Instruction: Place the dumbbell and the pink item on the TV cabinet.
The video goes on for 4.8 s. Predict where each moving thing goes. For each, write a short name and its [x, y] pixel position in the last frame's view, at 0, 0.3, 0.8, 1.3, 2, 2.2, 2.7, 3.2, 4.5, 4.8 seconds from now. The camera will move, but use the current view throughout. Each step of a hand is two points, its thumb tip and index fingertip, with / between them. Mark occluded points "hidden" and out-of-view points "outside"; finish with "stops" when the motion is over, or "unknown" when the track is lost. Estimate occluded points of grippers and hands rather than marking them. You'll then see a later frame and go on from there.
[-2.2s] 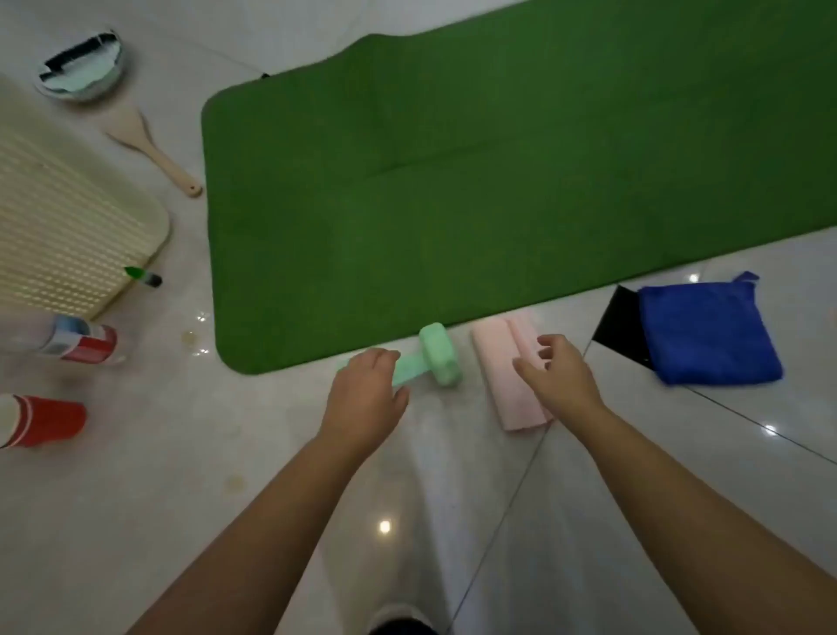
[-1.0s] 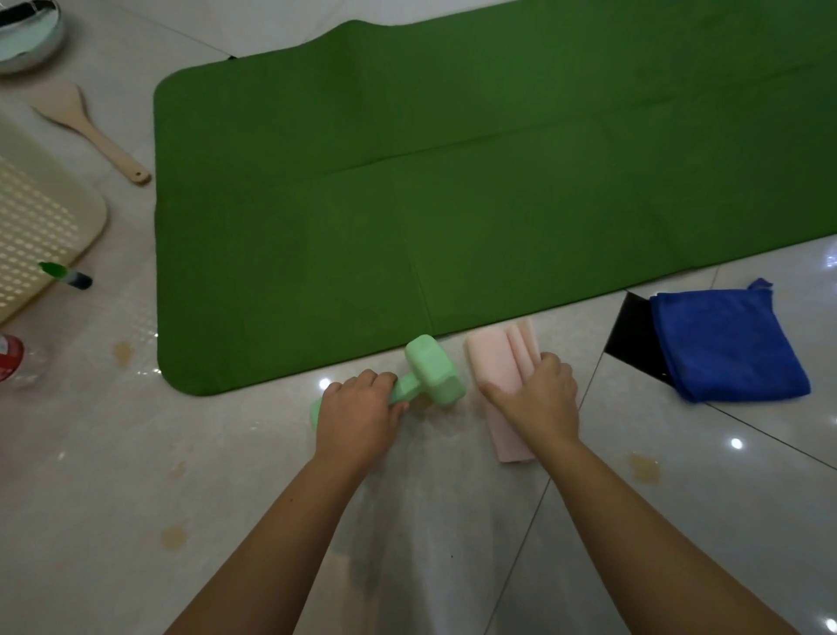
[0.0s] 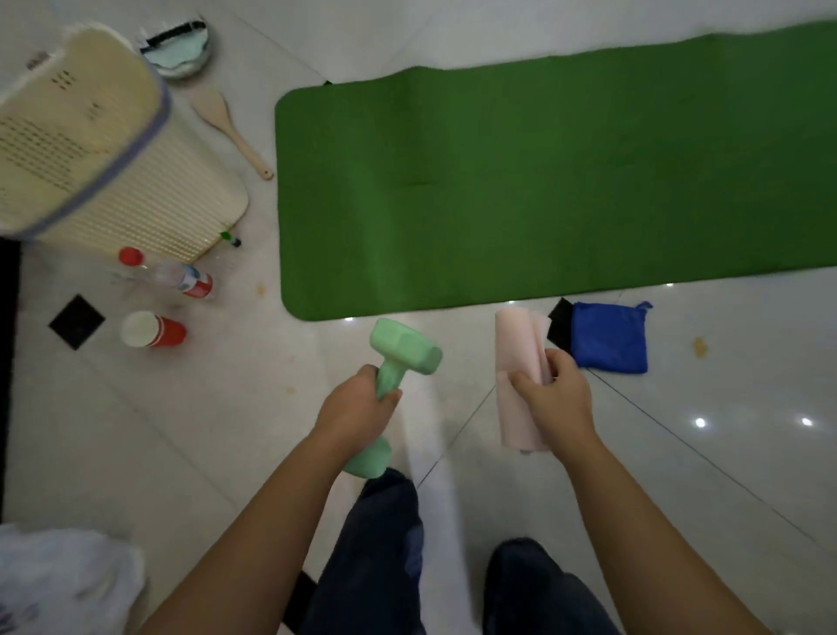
mint green dumbbell: [385, 395] [296, 554] hidden hidden hidden hidden hidden hidden outside hidden
folded pink band: [522, 380] [663, 451] hidden hidden hidden hidden hidden hidden outside outside
left hand: [397, 382]/[382, 387] [326, 521]/[305, 534] unknown
right hand: [513, 368]/[532, 351] [648, 430]/[663, 383] unknown

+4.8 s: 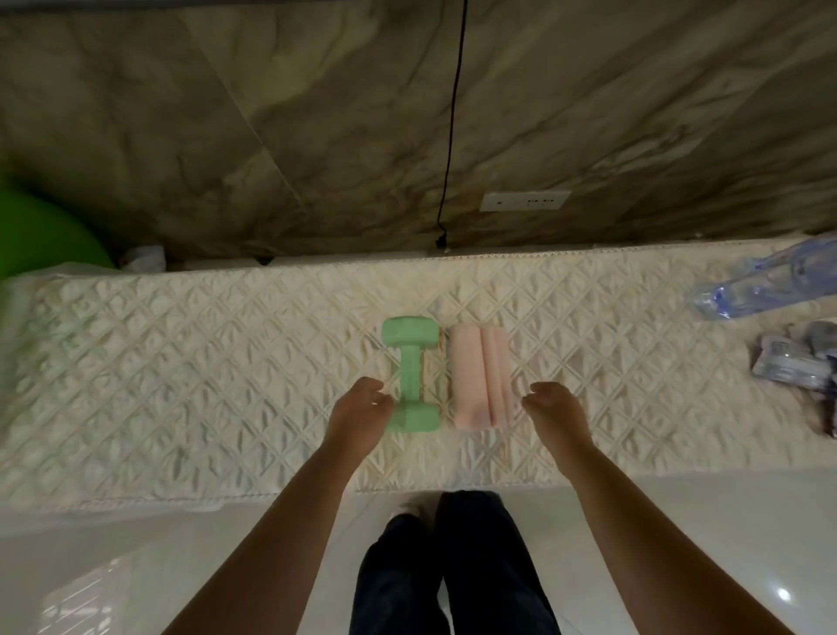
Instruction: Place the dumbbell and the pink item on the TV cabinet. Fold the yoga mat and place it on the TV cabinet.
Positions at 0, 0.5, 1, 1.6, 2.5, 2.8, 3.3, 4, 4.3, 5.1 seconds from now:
left hand: [387, 396]/[381, 383] outside outside outside outside outside outside outside outside outside
right hand: [527, 399]/[532, 381] outside outside outside outside outside outside outside outside outside

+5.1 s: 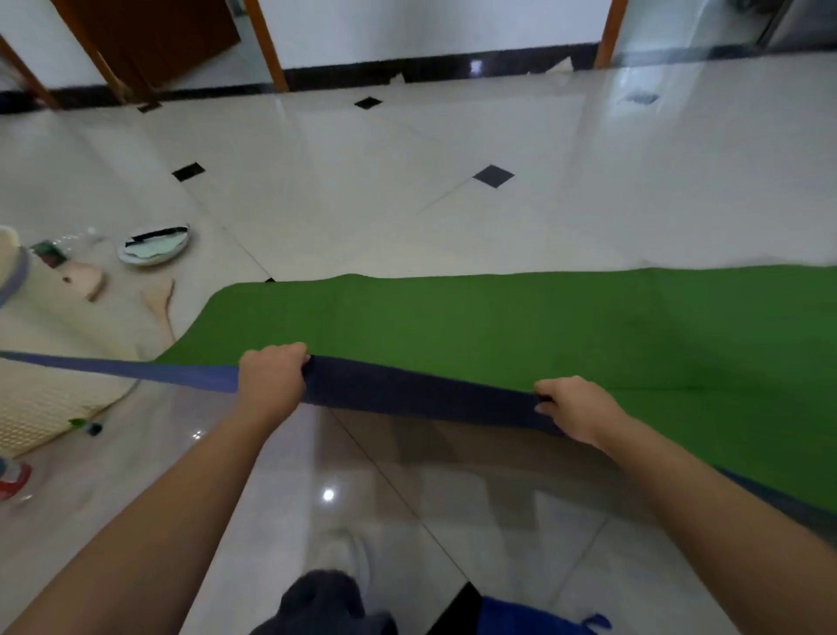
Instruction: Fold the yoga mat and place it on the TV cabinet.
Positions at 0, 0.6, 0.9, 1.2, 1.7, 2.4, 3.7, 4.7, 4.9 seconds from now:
green and blue yoga mat: [615, 360] [538, 347] [527, 362] [524, 357] [508, 348] [496, 341] [522, 339] [564, 238] [549, 211]
left hand: [290, 359]/[293, 362] [318, 258]/[324, 262] [342, 260]/[339, 260] [346, 352]/[343, 344] [307, 358]/[276, 381] [326, 305]/[319, 286] [357, 323]/[353, 311] [495, 167]/[473, 98] [445, 152]/[455, 115]
right hand: [536, 401]/[541, 402] [497, 264]/[487, 245] [429, 326]/[442, 302] [429, 337]/[435, 320] [397, 361]/[401, 337] [406, 336]/[410, 325] [454, 378]/[470, 332] [524, 126]/[519, 99] [534, 160]/[552, 106]

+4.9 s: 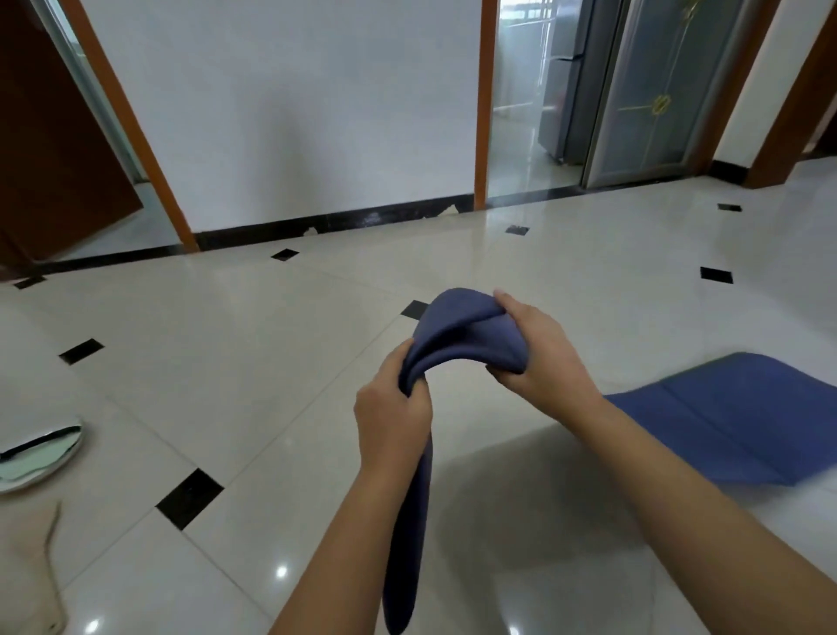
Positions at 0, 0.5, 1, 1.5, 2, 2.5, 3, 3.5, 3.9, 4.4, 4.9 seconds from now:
green and blue yoga mat: [484, 347] [443, 370] [437, 472] [539, 489] [575, 518] [571, 520] [536, 508] [430, 471] [427, 381] [467, 355] [471, 254]
left hand: [414, 369]/[416, 334] [424, 372]/[400, 346] [435, 401]/[395, 359] [534, 460]/[524, 399] [537, 554]/[519, 518] [479, 564]/[444, 529] [453, 533]/[439, 519] [331, 467]/[342, 462] [359, 358]/[370, 354] [496, 422]/[456, 375] [356, 424]/[343, 379]
right hand: [492, 359]/[494, 311] [464, 338]/[449, 329] [450, 464]/[424, 413] [627, 407]/[555, 397] [644, 564]/[666, 561] [658, 574]/[675, 558] [585, 599]/[578, 538] [463, 565]/[485, 478] [456, 495]/[493, 391] [492, 361]/[505, 351] [551, 273]/[575, 273]

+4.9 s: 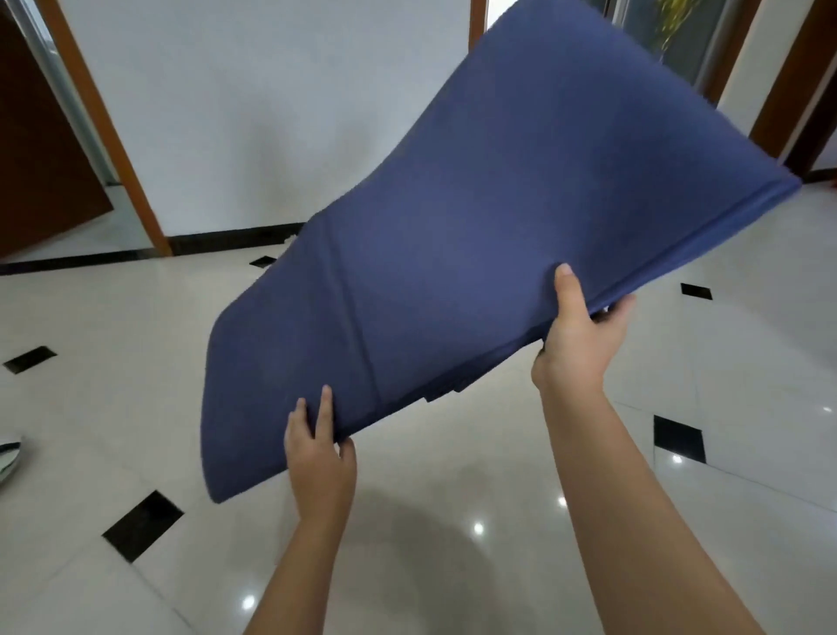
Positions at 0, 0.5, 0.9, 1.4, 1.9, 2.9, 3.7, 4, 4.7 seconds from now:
green and blue yoga mat: [471, 249] [444, 510] [436, 522] [501, 488] [519, 507] [489, 563] [478, 572] [480, 573] [535, 550]
left hand: [338, 439]/[324, 388] [327, 610]/[313, 576] [328, 596]/[298, 589] [430, 541]/[439, 497] [468, 612]/[492, 587] [432, 594]/[415, 568] [403, 571]/[377, 541] [389, 574]/[386, 556] [410, 543]/[389, 497]
right hand: [561, 268]/[588, 268] [542, 544]/[558, 539] [544, 567]/[554, 566] [543, 566]/[560, 563] [534, 573]/[535, 560] outside [539, 567]/[571, 538] [578, 587]/[587, 579] [689, 599]/[681, 557]

